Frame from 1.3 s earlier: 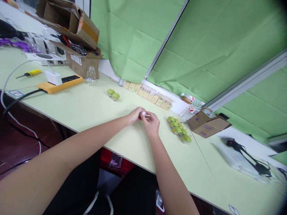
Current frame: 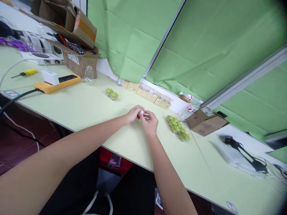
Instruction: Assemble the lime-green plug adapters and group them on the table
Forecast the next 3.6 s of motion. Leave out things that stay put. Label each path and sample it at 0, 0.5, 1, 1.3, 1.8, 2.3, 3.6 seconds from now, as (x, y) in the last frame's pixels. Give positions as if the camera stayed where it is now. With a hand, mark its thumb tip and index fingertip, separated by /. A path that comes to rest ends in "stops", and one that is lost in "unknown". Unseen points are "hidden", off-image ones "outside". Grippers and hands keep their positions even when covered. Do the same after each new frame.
lime-green and white plug adapter: (141, 113) (141, 113) (141, 111) (136, 108) (137, 109) (137, 110) (138, 111)
small white plastic piece: hidden hidden (148, 113) (151, 118) (153, 123) hidden hidden
left hand: (142, 111)/(144, 110) (142, 111)/(144, 110) (142, 106)/(143, 108) (138, 102)/(138, 105) (139, 104)/(139, 106) (140, 105)/(140, 107) (142, 106)/(141, 108)
right hand: (141, 114)/(143, 112) (142, 114)/(142, 111) (151, 112)/(148, 111) (149, 118)/(150, 116) (152, 124)/(149, 124) (150, 124)/(152, 125) (147, 118)/(148, 119)

